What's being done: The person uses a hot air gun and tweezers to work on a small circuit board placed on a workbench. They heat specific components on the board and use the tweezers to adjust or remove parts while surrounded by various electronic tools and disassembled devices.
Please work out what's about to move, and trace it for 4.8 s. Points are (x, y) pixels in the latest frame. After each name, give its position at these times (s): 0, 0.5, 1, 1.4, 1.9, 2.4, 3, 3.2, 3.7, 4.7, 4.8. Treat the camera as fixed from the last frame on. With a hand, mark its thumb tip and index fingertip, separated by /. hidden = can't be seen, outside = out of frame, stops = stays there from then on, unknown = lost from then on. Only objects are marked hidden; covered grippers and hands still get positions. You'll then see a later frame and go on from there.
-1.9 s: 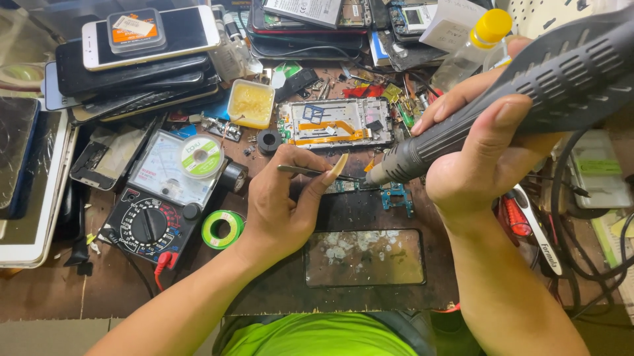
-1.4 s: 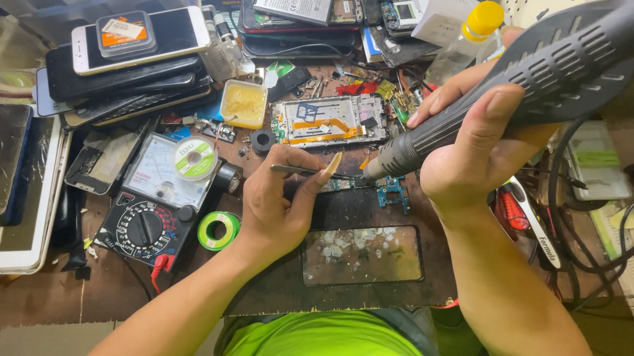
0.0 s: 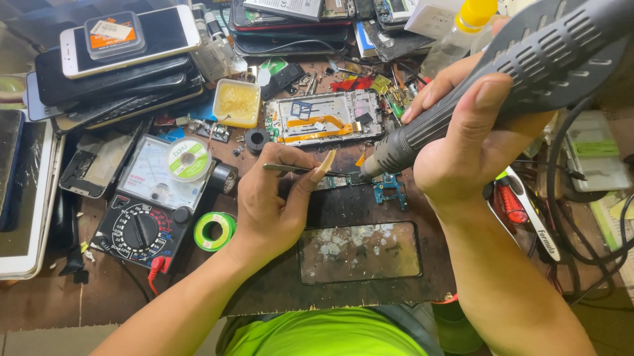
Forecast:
right hand: (492, 81)/(489, 63) (489, 87)/(500, 32) (496, 83)/(507, 38) (486, 86)/(497, 42) (489, 81)/(507, 45) (484, 83)/(495, 57) (484, 83)/(497, 55) (484, 83)/(497, 55) (485, 79)/(499, 32) (489, 81)/(491, 59) (486, 82)/(495, 58)

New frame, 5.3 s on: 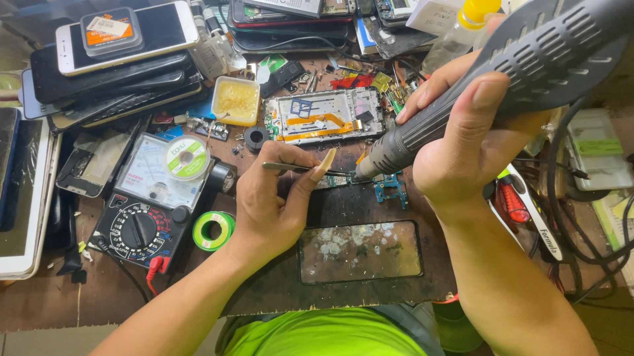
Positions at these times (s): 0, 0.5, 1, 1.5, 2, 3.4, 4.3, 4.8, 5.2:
right hand: (486, 81)/(508, 31) (489, 78)/(505, 26) (489, 84)/(504, 29) (484, 80)/(506, 28) (495, 82)/(502, 55) (480, 78)/(494, 49) (487, 78)/(507, 41) (491, 78)/(510, 55) (491, 78)/(518, 45)

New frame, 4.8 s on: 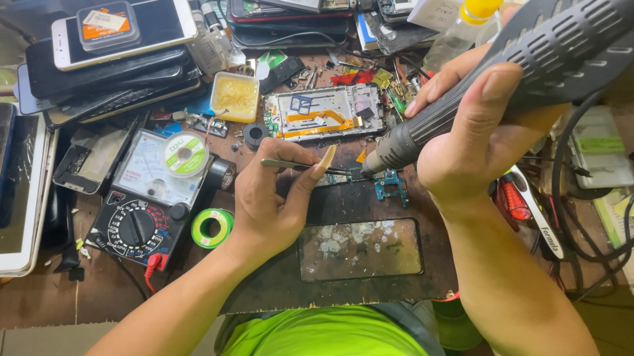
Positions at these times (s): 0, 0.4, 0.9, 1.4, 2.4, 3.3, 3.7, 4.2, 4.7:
dark grey hot air gun: (499, 83) (498, 85) (497, 85) (496, 85) (499, 84) (498, 85) (501, 83) (524, 84) (546, 101)
right hand: (496, 72)/(516, 49) (496, 73)/(524, 39) (493, 75)/(519, 42) (493, 74)/(500, 57) (499, 69)/(512, 37) (496, 72)/(511, 58) (499, 71)/(519, 44) (555, 55)/(544, 46) outside/(567, 77)

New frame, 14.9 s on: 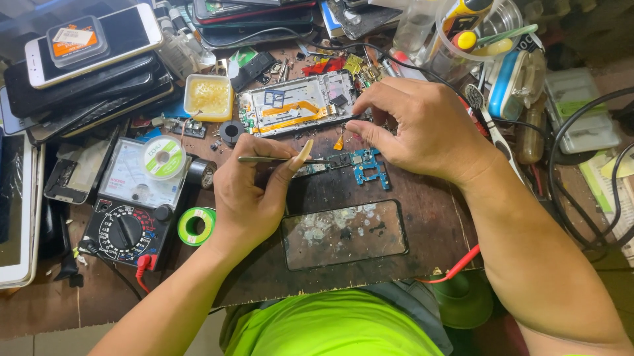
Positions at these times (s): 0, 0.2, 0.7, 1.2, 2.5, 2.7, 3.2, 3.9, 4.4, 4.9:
left hand: (297, 158)/(282, 157) (296, 158)/(283, 157) (298, 158)/(283, 158) (297, 158)/(282, 157) (297, 160)/(282, 158) (297, 161)/(284, 158) (306, 166)/(293, 164) (305, 164)/(293, 162) (302, 162)/(287, 160) (298, 165)/(287, 160)

